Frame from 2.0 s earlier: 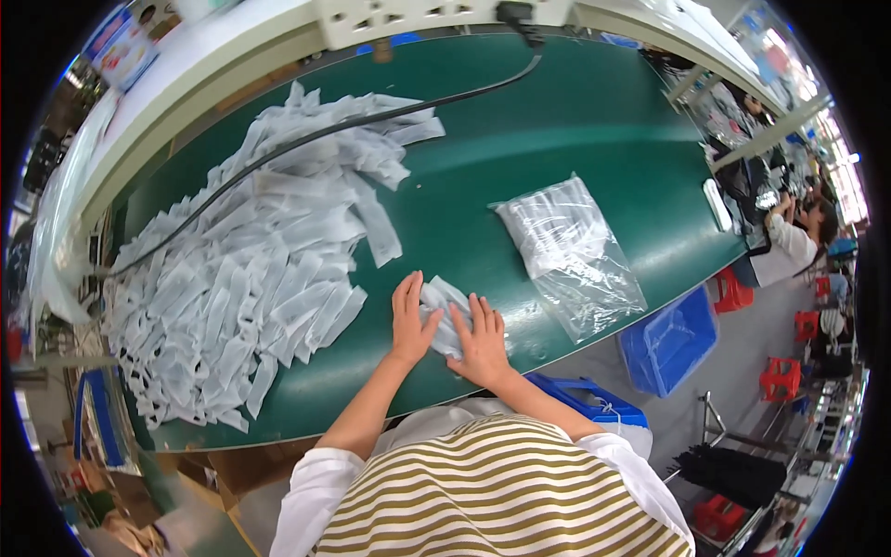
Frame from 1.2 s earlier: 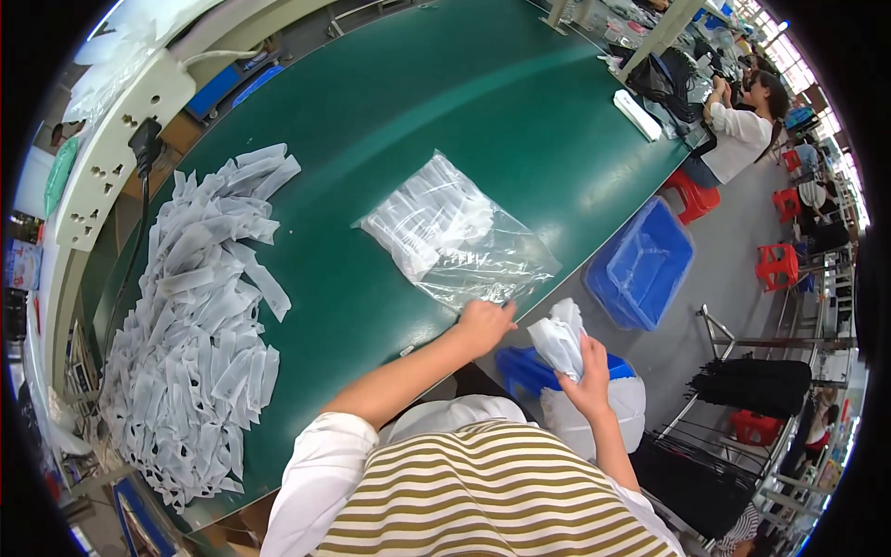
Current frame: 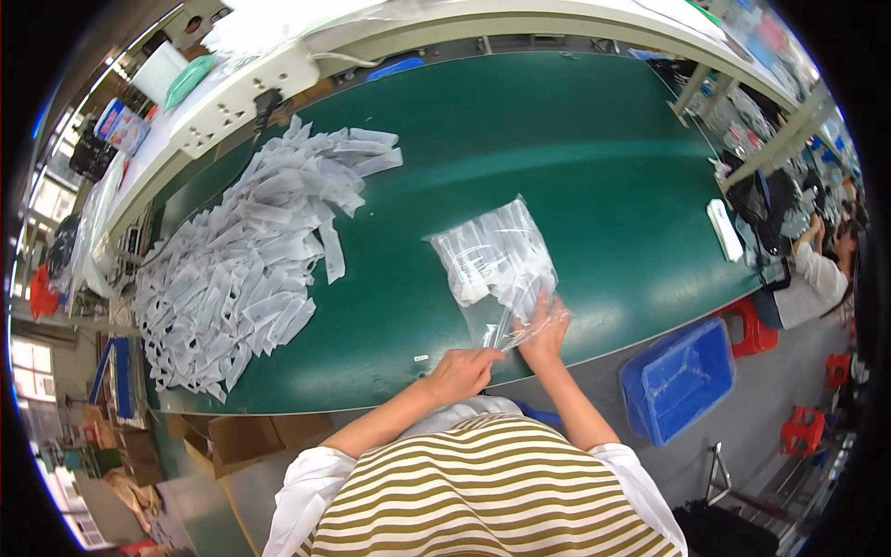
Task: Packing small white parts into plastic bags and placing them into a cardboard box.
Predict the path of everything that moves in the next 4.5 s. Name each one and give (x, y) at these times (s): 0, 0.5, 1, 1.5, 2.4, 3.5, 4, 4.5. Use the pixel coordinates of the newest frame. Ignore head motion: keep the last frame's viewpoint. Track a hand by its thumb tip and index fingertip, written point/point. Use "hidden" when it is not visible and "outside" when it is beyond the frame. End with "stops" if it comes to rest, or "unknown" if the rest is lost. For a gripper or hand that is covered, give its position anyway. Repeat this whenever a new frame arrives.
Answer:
bundle of white sleeved parts: hidden hidden hidden hidden (335, 363) (350, 373) (340, 374) (350, 374)
left hand: (487, 365)/(497, 357) (509, 359)/(517, 343) (411, 371)/(410, 357) (326, 388)/(322, 378) (335, 379)/(330, 364) (343, 391)/(334, 372) (331, 388)/(318, 367) (348, 398)/(336, 374)
right hand: (518, 321)/(547, 288) (534, 331)/(546, 296) (408, 334)/(400, 324) (331, 323)/(313, 310) (343, 365)/(336, 347) (308, 308)/(302, 297) (342, 358)/(341, 349) (295, 308)/(293, 298)

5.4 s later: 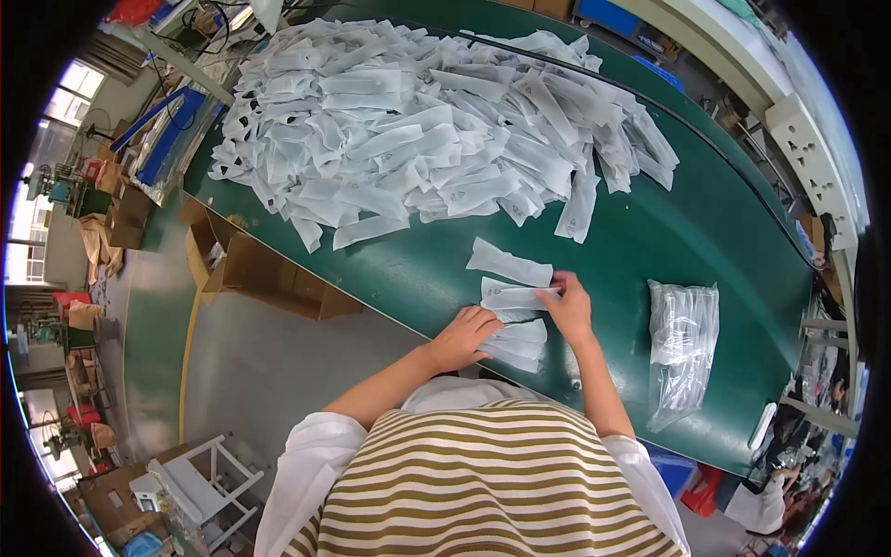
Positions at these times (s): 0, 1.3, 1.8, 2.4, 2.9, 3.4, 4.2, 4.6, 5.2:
clear plastic bag of white parts: (682, 348) (682, 348) (682, 348) (682, 348) (682, 348) (682, 348) (677, 342) (668, 331) (679, 344)
bundle of white sleeved parts: (512, 341) (518, 328) (530, 315) (541, 312) (578, 326) (577, 348) (648, 425) (647, 364) hidden
left hand: (487, 356)/(503, 326) (499, 351)/(521, 298) (512, 348)/(534, 299) (521, 341)/(541, 291) (570, 364)/(563, 327) (582, 331)/(596, 331) (635, 408)/(636, 403) (633, 420)/(635, 415) (567, 365)/(573, 356)
right hand: (543, 290)/(555, 277) (544, 321)/(551, 317) (554, 331)/(562, 331) (589, 340)/(588, 340) (549, 361)/(593, 349) (555, 364)/(600, 345) (640, 450)/(651, 423) (632, 385)/(655, 370) (666, 379)/(666, 375)

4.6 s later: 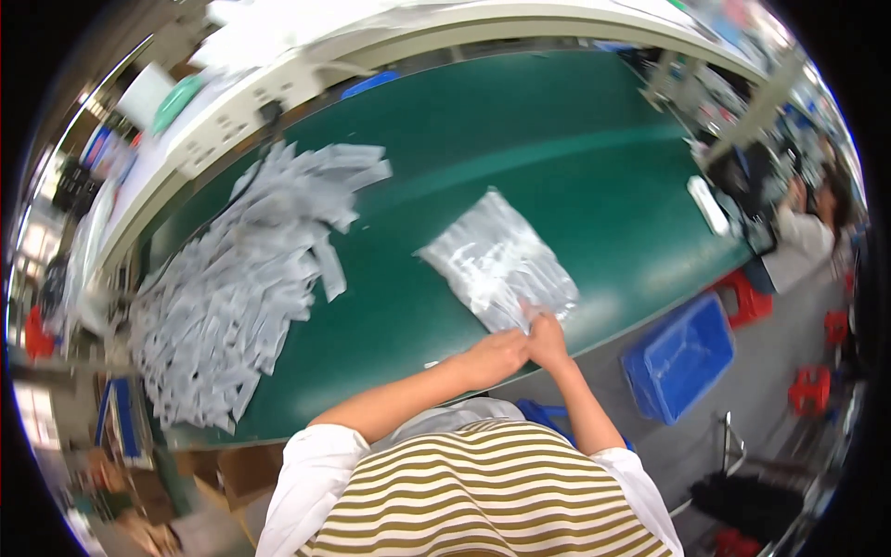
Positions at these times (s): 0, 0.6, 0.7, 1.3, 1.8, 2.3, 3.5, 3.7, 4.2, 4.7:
bundle of white sleeved parts: hidden hidden hidden (358, 298) (359, 378) (340, 385) (358, 384) (361, 382) stops
left hand: (525, 362)/(528, 357) (432, 371)/(431, 362) (418, 377)/(416, 369) (351, 365)/(337, 346) (345, 394)/(338, 381) (327, 401)/(323, 395) (350, 395)/(341, 376) (356, 401)/(349, 381) (357, 400)/(343, 374) (364, 401)/(346, 375)
right hand: (516, 333)/(531, 300) (507, 307)/(505, 304) (413, 283)/(396, 278) (377, 301)/(373, 290) (309, 306)/(299, 297) (342, 375)/(342, 364) (373, 356)/(367, 342) (362, 360)/(351, 349) (356, 344)/(341, 343) (325, 306)/(317, 298)

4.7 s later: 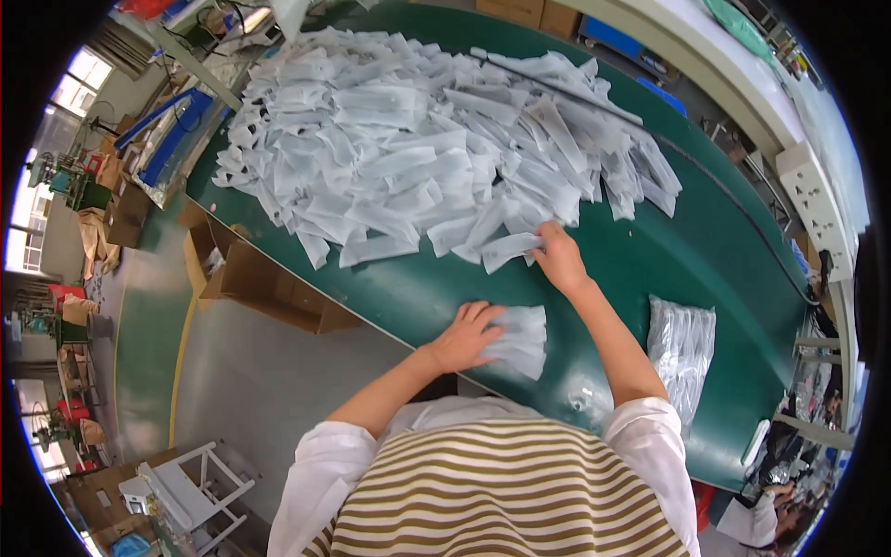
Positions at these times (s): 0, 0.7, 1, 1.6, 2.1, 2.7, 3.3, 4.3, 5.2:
bundle of white sleeved parts: (514, 341) (529, 339) (532, 338) (540, 322) (565, 339) (567, 359) (646, 439) hidden hidden
left hand: (491, 359)/(504, 327) (505, 364)/(526, 307) (509, 362)/(527, 303) (527, 354)/(527, 301) (548, 377)/(547, 340) (575, 344)/(583, 341) (654, 425)/(658, 418) (649, 426)/(652, 421) (486, 296)/(485, 278)
right hand: (537, 248)/(540, 236) (555, 331)/(562, 327) (563, 326)/(565, 329) (547, 363)/(553, 356) (547, 375)/(597, 353) (550, 379)/(591, 350) (628, 458)/(665, 454) (681, 432)/(685, 433) (511, 264)/(511, 256)

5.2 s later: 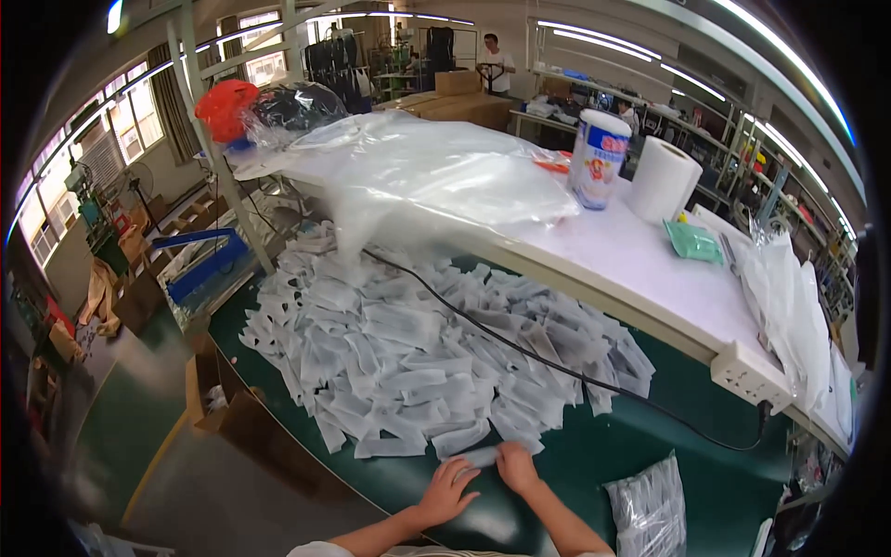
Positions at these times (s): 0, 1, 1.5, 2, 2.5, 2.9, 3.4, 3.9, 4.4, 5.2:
bundle of white sleeved parts: (477, 457) (470, 495) (489, 502) (497, 521) (498, 515) (499, 507) (499, 498) (507, 501) (509, 501) (532, 500)
left hand: (478, 485)/(478, 472) (454, 495)/(461, 485) (466, 510)/(479, 491) (469, 532)/(490, 508) (473, 521)/(488, 499) (472, 518)/(491, 497) (475, 512)/(492, 487) (480, 515)/(498, 491) (494, 512)/(508, 481) (525, 526)/(517, 512)
right hand: (499, 457)/(499, 451) (478, 484)/(485, 470) (535, 441)/(545, 438) (496, 447)/(492, 434) (503, 483)/(510, 472) (528, 434)/(533, 427) (537, 430)/(541, 420) (532, 454)/(537, 448) (528, 487)/(529, 481) (511, 536)/(552, 510)

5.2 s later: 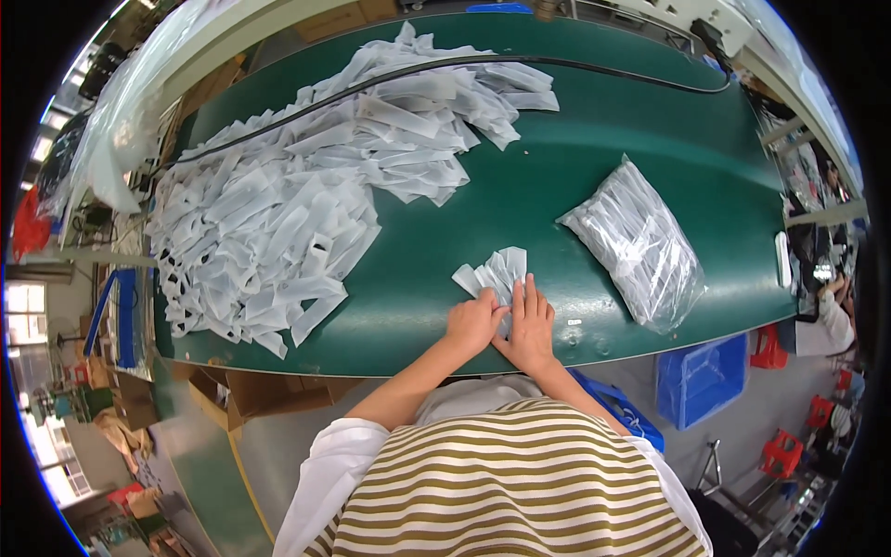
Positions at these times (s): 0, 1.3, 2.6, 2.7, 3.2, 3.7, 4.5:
clear plastic bag of white parts: (636, 245) (638, 243) (625, 245) (617, 240) stops
bundle of white sleeved parts: (496, 281) (691, 346) hidden hidden hidden hidden hidden
left hand: (507, 314)/(490, 303) (654, 320)/(653, 301) (637, 311)/(635, 305) (631, 311)/(635, 305) (627, 301)/(639, 280) (640, 281)/(660, 250) (583, 307)/(579, 306)
right hand: (500, 332)/(522, 283) (677, 370)/(688, 350) (645, 314)/(652, 306) (640, 302)/(644, 300) (646, 302)/(651, 306) (654, 305)/(655, 305) (589, 299)/(591, 299)

